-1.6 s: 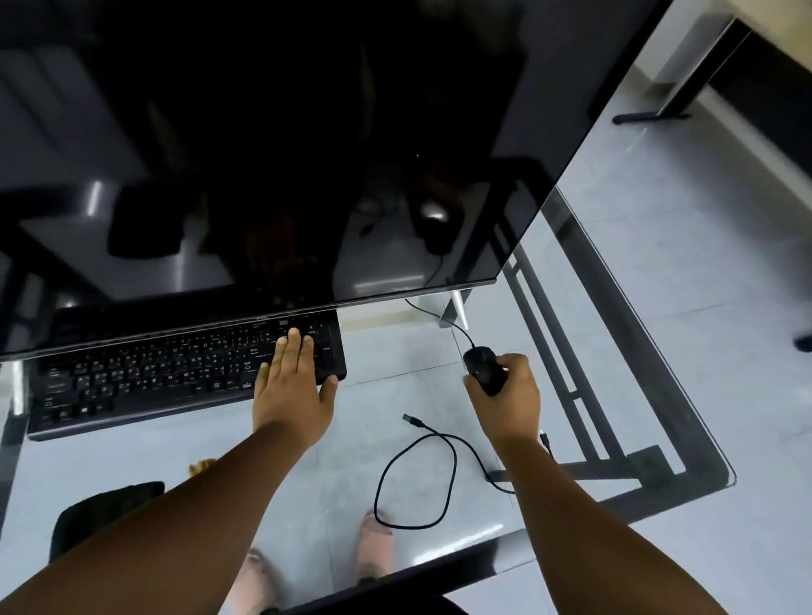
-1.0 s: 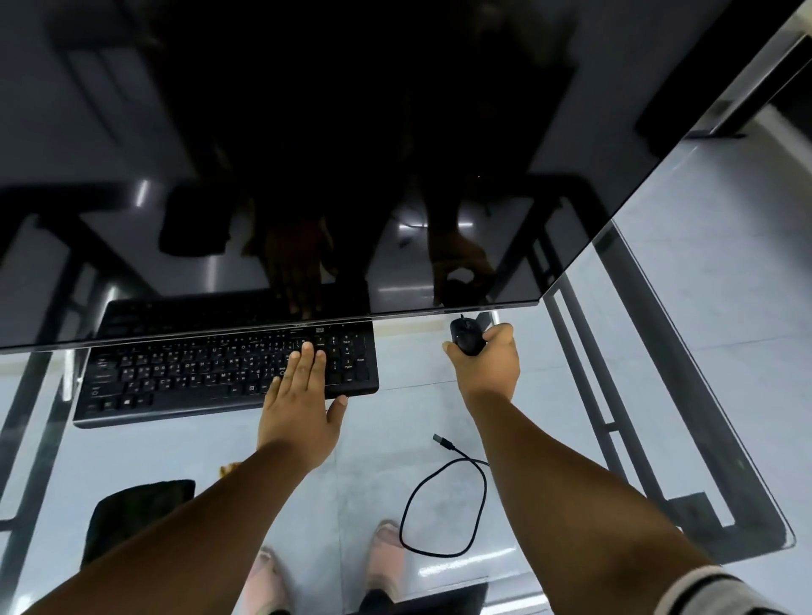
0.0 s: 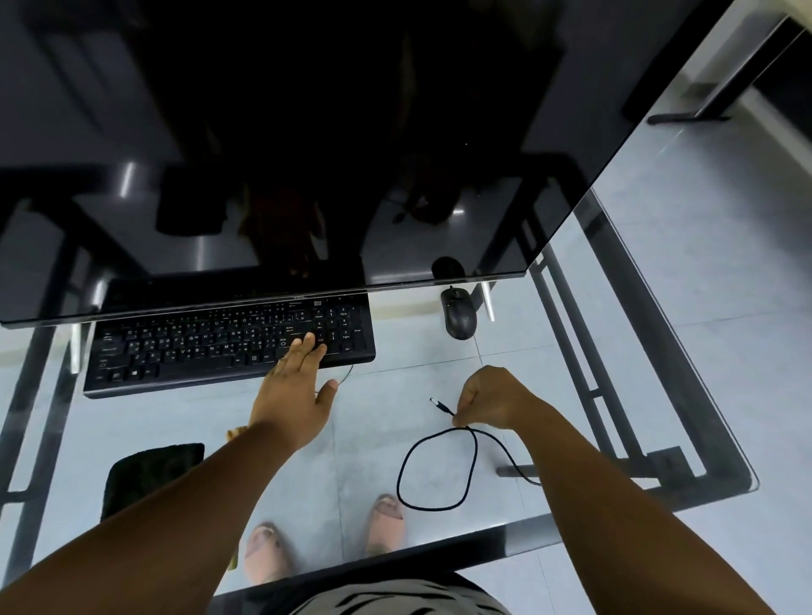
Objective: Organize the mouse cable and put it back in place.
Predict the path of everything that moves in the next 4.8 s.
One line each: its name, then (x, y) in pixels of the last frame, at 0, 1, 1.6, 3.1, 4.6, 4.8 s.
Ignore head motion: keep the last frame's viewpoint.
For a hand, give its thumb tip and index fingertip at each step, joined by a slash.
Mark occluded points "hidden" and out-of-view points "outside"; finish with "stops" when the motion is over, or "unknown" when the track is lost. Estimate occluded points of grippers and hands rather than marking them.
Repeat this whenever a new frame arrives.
black USB cable: (450, 457) (422, 403) (427, 369) (340, 357) (327, 303) (320, 294)
left hand: (332, 377)/(319, 340) (364, 362)/(368, 361) (335, 385)/(350, 390) (209, 285)/(208, 273) (279, 282)/(302, 285) (278, 290)/(293, 290)
right hand: (453, 425)/(463, 417) (395, 353)/(399, 340) (393, 335)/(397, 323) (364, 362)/(379, 392) (364, 370)/(367, 363) (369, 341)/(373, 334)

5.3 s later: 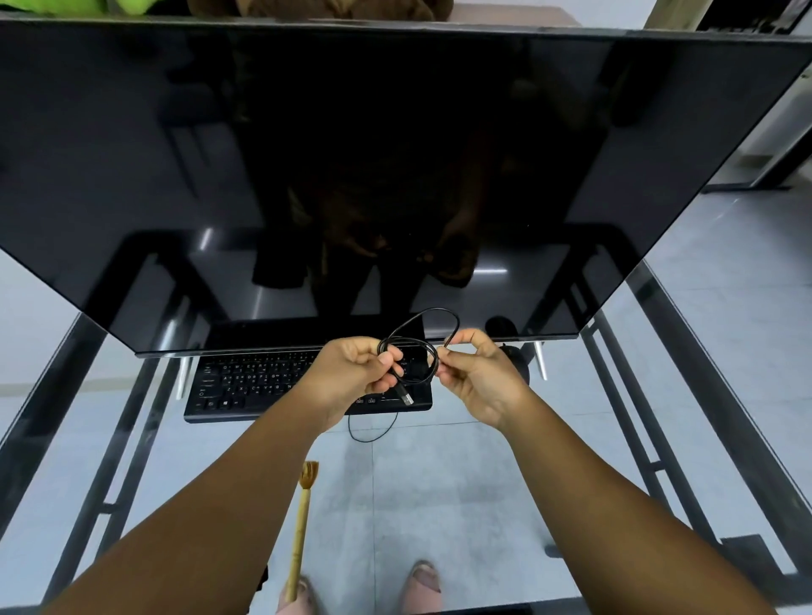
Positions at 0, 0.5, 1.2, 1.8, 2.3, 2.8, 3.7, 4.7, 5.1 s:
black USB cable: (416, 350) (414, 351) (419, 347) (422, 350) (404, 346) (406, 333) (414, 341) (421, 343) (449, 392)
left hand: (388, 359)/(399, 361) (391, 353)/(393, 360) (402, 360)/(404, 363) (406, 362)/(406, 364) (384, 344)/(382, 346) (390, 349)/(390, 347) (415, 370)/(414, 370) (405, 353)/(407, 354) (430, 382)/(430, 388)
right hand: (437, 354)/(446, 343) (435, 361)/(435, 363) (426, 363)/(433, 364) (430, 373)/(433, 364) (437, 390)/(430, 367) (434, 334)/(425, 321) (443, 339)/(428, 330) (456, 347)/(441, 340) (510, 401)/(512, 381)

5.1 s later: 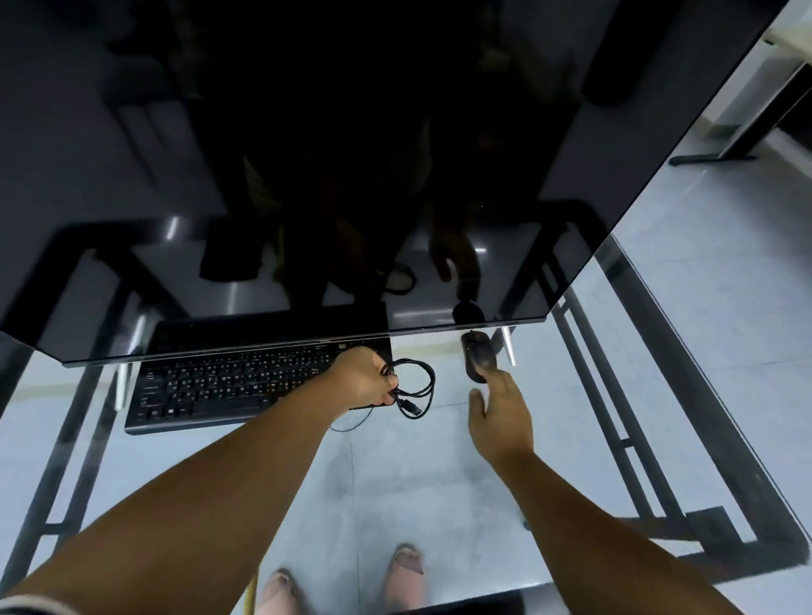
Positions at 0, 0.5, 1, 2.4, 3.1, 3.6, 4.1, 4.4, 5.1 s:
black USB cable: (411, 387) (428, 372) (430, 368) (418, 358) (418, 358) (418, 358) hidden hidden hidden
dark green folded cloth: outside outside outside (123, 586) (119, 576) outside hidden hidden outside
small wooden brush: hidden hidden hidden (214, 559) (177, 563) outside hidden hidden outside
left hand: (392, 377)/(391, 384) (407, 360)/(401, 369) (435, 389)/(434, 372) (167, 482)/(138, 461) (180, 524)/(161, 522) (55, 390)/(29, 385) outside outside outside
right hand: (476, 391)/(479, 370) (461, 422)/(467, 384) (460, 422)/(465, 384) (260, 489)/(291, 496) (247, 507)/(266, 518) (178, 380)/(209, 391) outside outside outside

